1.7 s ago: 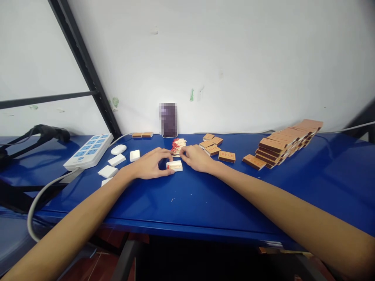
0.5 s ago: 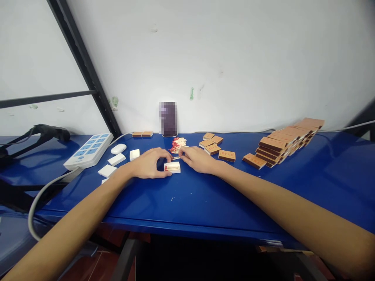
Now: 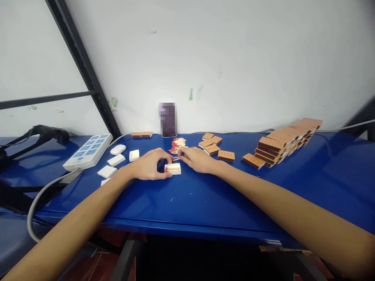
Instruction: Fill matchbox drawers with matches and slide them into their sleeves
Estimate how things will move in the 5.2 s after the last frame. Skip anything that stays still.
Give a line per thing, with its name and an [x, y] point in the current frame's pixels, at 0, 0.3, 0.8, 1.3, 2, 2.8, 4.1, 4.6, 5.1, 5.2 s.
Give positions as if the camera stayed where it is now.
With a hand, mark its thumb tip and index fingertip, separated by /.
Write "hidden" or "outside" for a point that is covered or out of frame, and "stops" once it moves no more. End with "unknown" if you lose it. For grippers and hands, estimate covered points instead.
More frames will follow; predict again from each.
left hand: [172, 176]/[172, 166] [172, 177]/[171, 167] [172, 175]/[171, 166] [172, 169]/[169, 160] [175, 174]/[171, 164] [166, 158]/[174, 156] [167, 158]/[173, 154] [169, 157]/[167, 158] [169, 155]/[171, 155] [169, 155]/[172, 153]

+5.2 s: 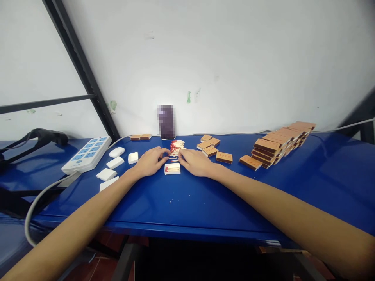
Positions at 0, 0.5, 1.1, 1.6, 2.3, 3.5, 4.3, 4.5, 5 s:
left hand: [168, 157]/[171, 155] [167, 158]/[165, 160] [166, 158]/[165, 160] [165, 156]/[164, 158] [164, 153]/[163, 156] [165, 154]/[164, 156] [168, 156]/[165, 160] [168, 156]/[165, 159] [167, 154]/[166, 156]

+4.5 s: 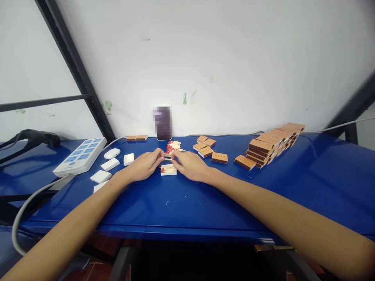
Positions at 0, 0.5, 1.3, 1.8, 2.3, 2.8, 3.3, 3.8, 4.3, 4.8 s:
left hand: [164, 157]/[162, 160] [163, 156]/[162, 158] [164, 164]/[163, 165] [166, 160]/[164, 164] [170, 176]/[172, 166] [171, 173]/[167, 166] [170, 170]/[174, 161] [171, 175]/[169, 164] [171, 175]/[171, 162] [171, 171]/[166, 165]
right hand: [174, 160]/[173, 162] [178, 156]/[178, 157] [180, 161]/[180, 164] [178, 165]/[178, 167] [180, 158]/[173, 155] [181, 158]/[179, 160] [180, 158]/[181, 161] [182, 158]/[182, 161] [179, 159]/[179, 159] [179, 154]/[180, 158]

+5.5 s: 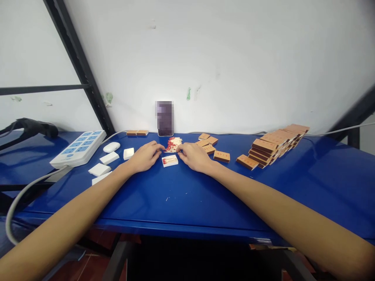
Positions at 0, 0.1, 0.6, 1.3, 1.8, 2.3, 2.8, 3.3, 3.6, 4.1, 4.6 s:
left hand: [162, 151]/[166, 151] [162, 153]/[166, 152] [163, 154]/[165, 156] [162, 155]/[162, 158] [162, 157]/[160, 160] [162, 152]/[161, 157] [168, 157]/[165, 162] [166, 155]/[169, 154] [166, 156]/[171, 155] [167, 156]/[170, 157] [168, 156]/[167, 159]
right hand: [181, 153]/[178, 154] [180, 153]/[176, 154] [179, 154]/[174, 154] [178, 151]/[173, 151] [176, 166]/[175, 159] [177, 167]/[177, 160] [176, 166]/[176, 159] [182, 150]/[182, 152] [180, 155]/[180, 157] stops

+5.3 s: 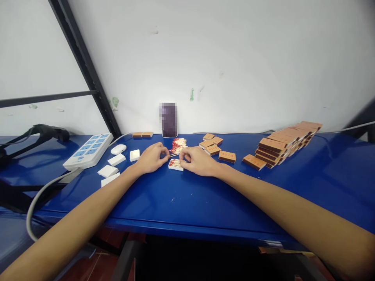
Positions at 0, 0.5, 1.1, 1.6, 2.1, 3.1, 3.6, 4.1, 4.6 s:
red-tipped match: hidden hidden [176, 154] [176, 155] [171, 158] [177, 162] hidden hidden hidden
left hand: [170, 156]/[168, 158] [171, 155]/[170, 157] [169, 154]/[169, 155] [172, 156]/[169, 157] [164, 157]/[163, 160] [175, 162]/[171, 166] [169, 157]/[173, 157] [168, 153]/[168, 157] [171, 154]/[172, 153]
right hand: [183, 162]/[183, 163] [187, 155]/[184, 153] [187, 154]/[183, 155] [187, 154]/[184, 155] [186, 154]/[185, 157] [186, 154]/[183, 156] [183, 152]/[184, 155] [179, 160]/[181, 162] [189, 149]/[187, 152]

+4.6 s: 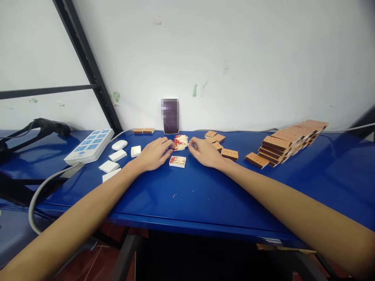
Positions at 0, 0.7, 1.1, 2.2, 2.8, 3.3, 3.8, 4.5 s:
left hand: [172, 151]/[174, 150] [173, 152]/[172, 153] [170, 147]/[170, 151] [175, 164]/[174, 160] [178, 165]/[177, 154] [177, 158]/[174, 160] [177, 161]/[178, 161] [179, 169]/[177, 160]
right hand: [190, 146]/[189, 149] [187, 150]/[182, 150] [186, 151]/[183, 152] [181, 153]/[184, 157] [179, 157]/[181, 157] [181, 158]/[181, 158] stops

